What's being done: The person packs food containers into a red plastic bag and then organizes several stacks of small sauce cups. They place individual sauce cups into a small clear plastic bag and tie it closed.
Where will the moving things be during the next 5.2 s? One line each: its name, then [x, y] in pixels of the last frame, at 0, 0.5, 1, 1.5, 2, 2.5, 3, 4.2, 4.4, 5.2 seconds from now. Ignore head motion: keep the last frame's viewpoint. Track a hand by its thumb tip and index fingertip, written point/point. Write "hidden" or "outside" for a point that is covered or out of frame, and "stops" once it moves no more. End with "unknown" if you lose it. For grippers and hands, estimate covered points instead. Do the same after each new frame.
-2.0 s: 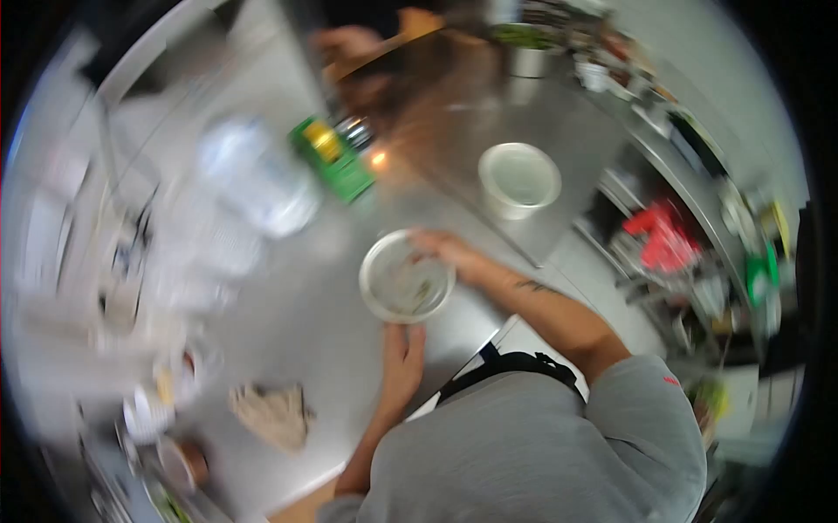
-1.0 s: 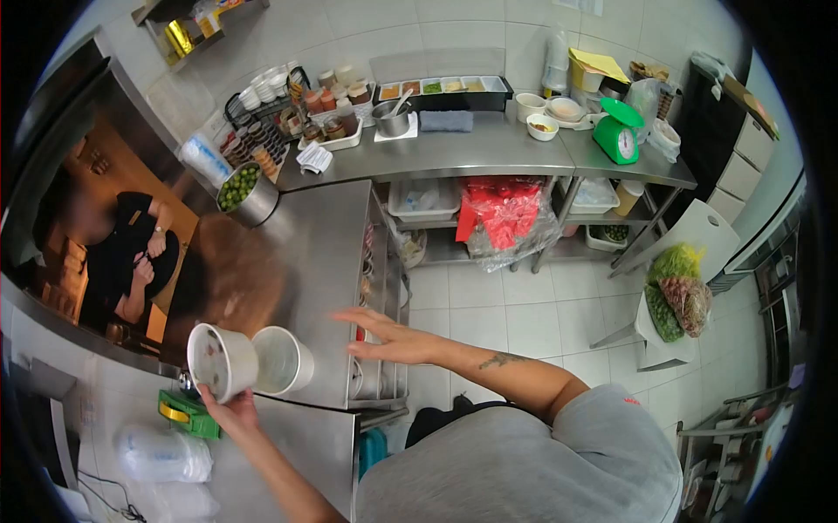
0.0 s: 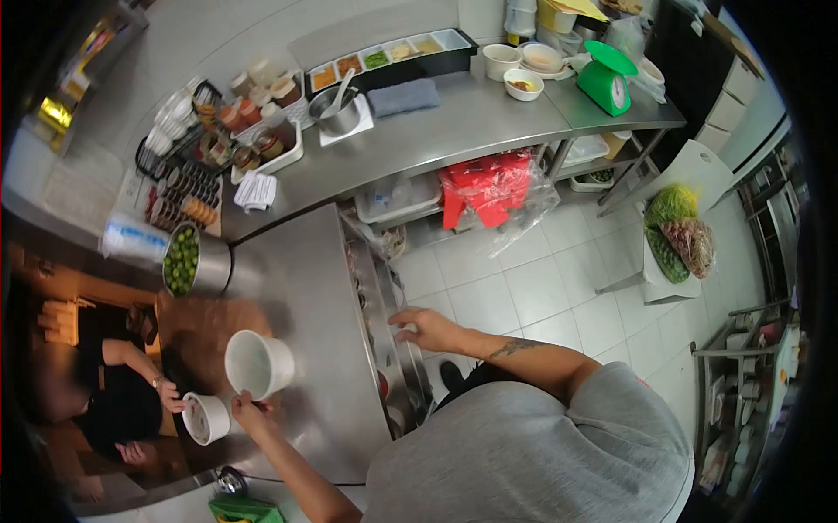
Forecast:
white lidded tub of clear soup: [259, 365] [205, 333] stops
red plastic bag: [483, 188] [479, 200] [471, 219] [489, 201] [469, 208] [434, 217] [445, 203] [508, 219] [521, 214] [521, 210]
left hand: [242, 391]/[247, 394] [383, 265]/[384, 260] [478, 236]/[474, 237] [468, 244]/[464, 248] [449, 186]/[449, 186] [369, 201]/[368, 203] [485, 149]/[482, 134] [534, 82]/[533, 83] [532, 88]/[531, 86] [522, 88]/[527, 88]
right hand: [403, 336]/[391, 322] [492, 174]/[488, 164] [489, 168]/[487, 162] [480, 190]/[478, 186] [474, 171]/[479, 179] [523, 182]/[524, 187] [502, 172]/[493, 158] [538, 206]/[522, 192] [553, 200]/[541, 187] [553, 199]/[539, 186]

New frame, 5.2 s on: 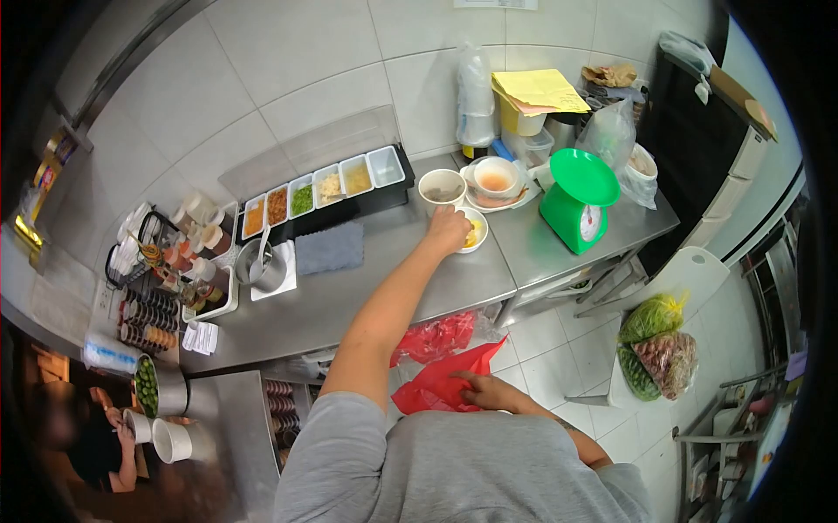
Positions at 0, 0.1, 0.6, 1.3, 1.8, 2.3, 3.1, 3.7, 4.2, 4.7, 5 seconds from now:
white lidded tub of food: [138, 425] [138, 425] [138, 425] [138, 425] [138, 425] [138, 425] [138, 425] [138, 425] [126, 412] [129, 411] [133, 413]
red plastic bag: [443, 383] [442, 383] [441, 384] [439, 387] [442, 372] [368, 414] [263, 448] [228, 464] [238, 449] [248, 433] [249, 441]
yellow piece of food: [473, 230] [473, 231] [472, 232] [424, 238] hidden hidden hidden hidden hidden hidden hidden
left hand: [460, 236]/[468, 232] [460, 233]/[467, 229] [461, 230]/[465, 227] [404, 240]/[400, 228] outside outside [199, 473]/[194, 468] [149, 431]/[160, 432] [133, 416]/[141, 413] [131, 411]/[144, 410] [135, 416]/[137, 412]
right hand: [463, 395]/[455, 374] [460, 396]/[452, 376] [462, 399]/[453, 379] [452, 401]/[440, 383] [427, 417]/[412, 397] [375, 432]/[362, 418] [225, 468]/[225, 458] [180, 441]/[183, 455] [188, 421]/[206, 421] [192, 411]/[211, 410] [192, 420]/[209, 423]

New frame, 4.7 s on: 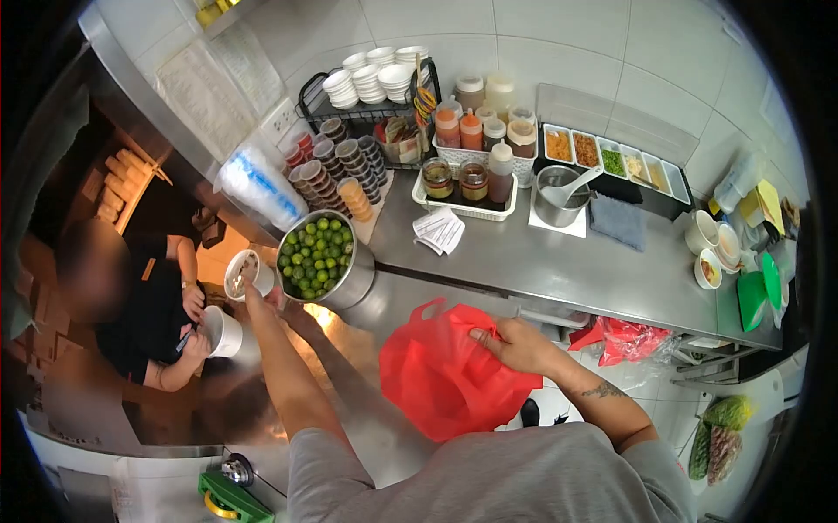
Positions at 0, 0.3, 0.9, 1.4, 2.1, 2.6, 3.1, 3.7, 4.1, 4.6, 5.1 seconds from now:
white lidded tub of food: [249, 276] [253, 281] [310, 359] [335, 373] [366, 389] hidden hidden [252, 379] [252, 379] hidden hidden
red plastic bag: [452, 370] [439, 379] [413, 380] [438, 319] [340, 370] [253, 370] [251, 348] [251, 356] stops
white paper order ticket: hidden hidden hidden hidden hidden hidden hidden [492, 243] [223, 383] [236, 384] [249, 385]
left hand: [241, 274]/[258, 279] [243, 283]/[245, 277] [301, 391]/[303, 362] [458, 389]/[464, 362] [320, 384]/[319, 371] [247, 388]/[247, 385] [248, 350]/[237, 334] [496, 244]/[459, 195] [215, 381]/[218, 378] [239, 348]/[240, 346] [267, 434]/[261, 433]
right hand: [474, 332]/[480, 335] [462, 343]/[461, 351] [428, 344]/[425, 345] [449, 436]/[430, 424] [450, 358]/[421, 362] [448, 300]/[413, 261] unknown

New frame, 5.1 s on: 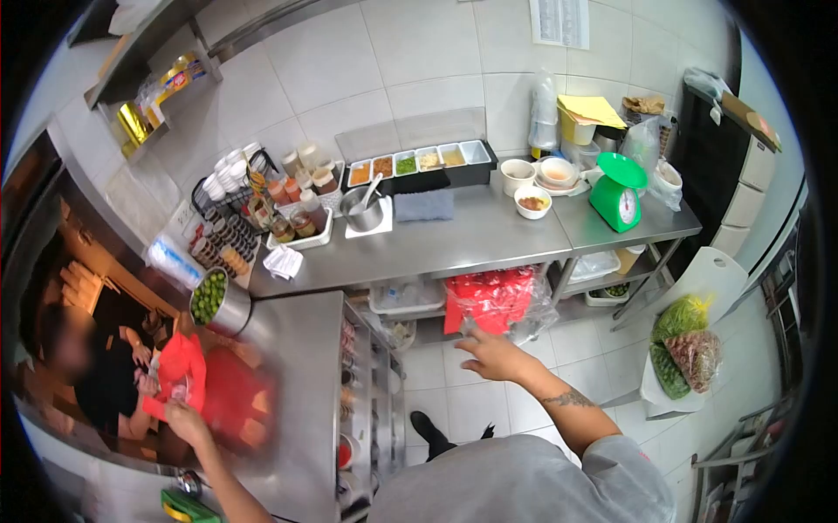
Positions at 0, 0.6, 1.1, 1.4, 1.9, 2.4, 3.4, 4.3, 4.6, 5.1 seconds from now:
small lidded cups of brown sauce: hidden hidden hidden hidden [197, 260] [202, 230] [276, 319] stops
small lidded cups of dark sauce: hidden hidden hidden hidden hidden hidden [228, 219] [250, 285] [265, 309] [272, 313]
left hand: [179, 398]/[177, 402] outside outside outside [280, 411]/[264, 403] [225, 229]/[211, 227] [250, 277]/[237, 278] [253, 284]/[245, 268] [268, 307]/[260, 293] [276, 311]/[268, 297]
right hand: [465, 366]/[457, 345] [579, 454]/[578, 455] [523, 501]/[518, 499] [542, 485]/[538, 486] [511, 387]/[509, 387] [392, 281]/[388, 280] [345, 238]/[339, 238] [358, 241]/[352, 240] [356, 244]/[350, 245] [360, 247]/[355, 247]

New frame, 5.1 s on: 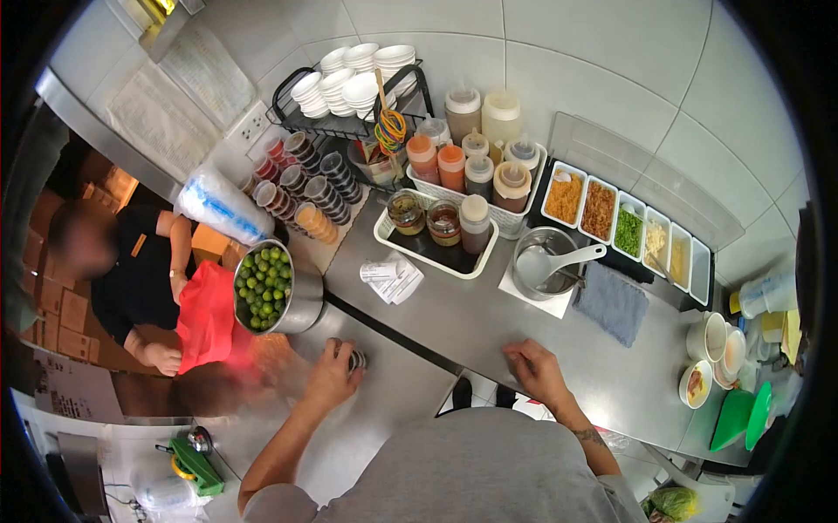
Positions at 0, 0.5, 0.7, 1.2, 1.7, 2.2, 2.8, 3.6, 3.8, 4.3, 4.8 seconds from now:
small lidded cups of dark sauce: [316, 188] [316, 188] [317, 189] [325, 270] [340, 363] stops
small lidded cup of reddish-brown sauce: hidden hidden hidden hidden hidden hidden hidden [259, 165] [308, 203] [484, 335] [484, 335]
left hand: [358, 372]/[352, 344] [322, 225]/[319, 209] [317, 196]/[318, 186] [323, 240]/[319, 223] [358, 372]/[346, 357] [357, 367]/[347, 340] [240, 205]/[238, 195] [252, 163]/[251, 161] [326, 212]/[332, 202] [328, 189]/[328, 188] [262, 171]/[256, 168]
right hand: [517, 357]/[510, 351] [513, 349]/[512, 341] [514, 349]/[514, 342] [516, 349]/[515, 341] [513, 354]/[514, 349] [511, 359]/[512, 349] [567, 344]/[574, 326] [553, 361]/[554, 350] [550, 364]/[555, 349] [544, 370]/[557, 353] [544, 373]/[557, 356]

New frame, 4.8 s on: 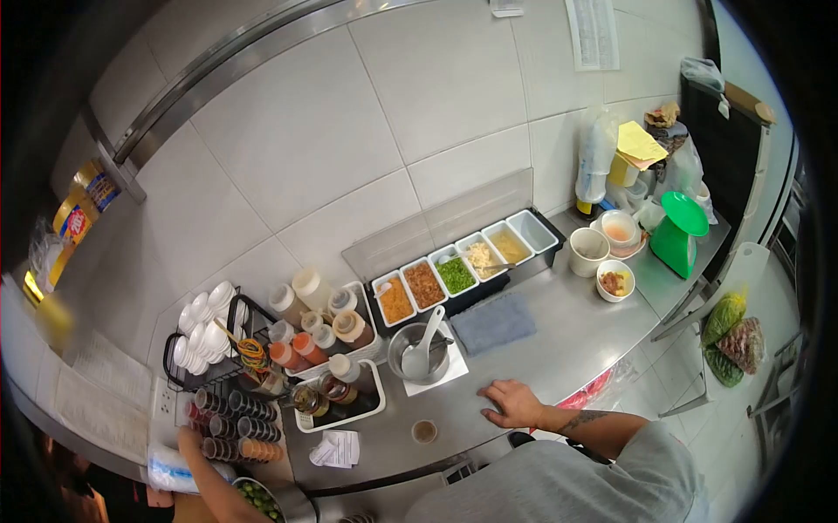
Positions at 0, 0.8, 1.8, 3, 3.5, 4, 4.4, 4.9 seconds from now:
small lidded cup of red sauce: hidden hidden [221, 413] hidden outside stops
small clear plastic bag: hidden hidden hidden hidden [177, 484] [179, 473] [124, 467] [336, 460]
left hand: [194, 431]/[189, 432] [196, 434]/[192, 434] [229, 413]/[210, 402] [428, 518]/[400, 505] outside [140, 444]/[142, 442] [87, 443]/[96, 443] [276, 517]/[264, 516]
right hand: [487, 413]/[483, 395] [486, 415]/[485, 398] [487, 417]/[484, 398] [490, 417]/[484, 404] [419, 464]/[410, 455] [420, 464]/[412, 456] [416, 464]/[409, 452] [374, 458]/[351, 447]

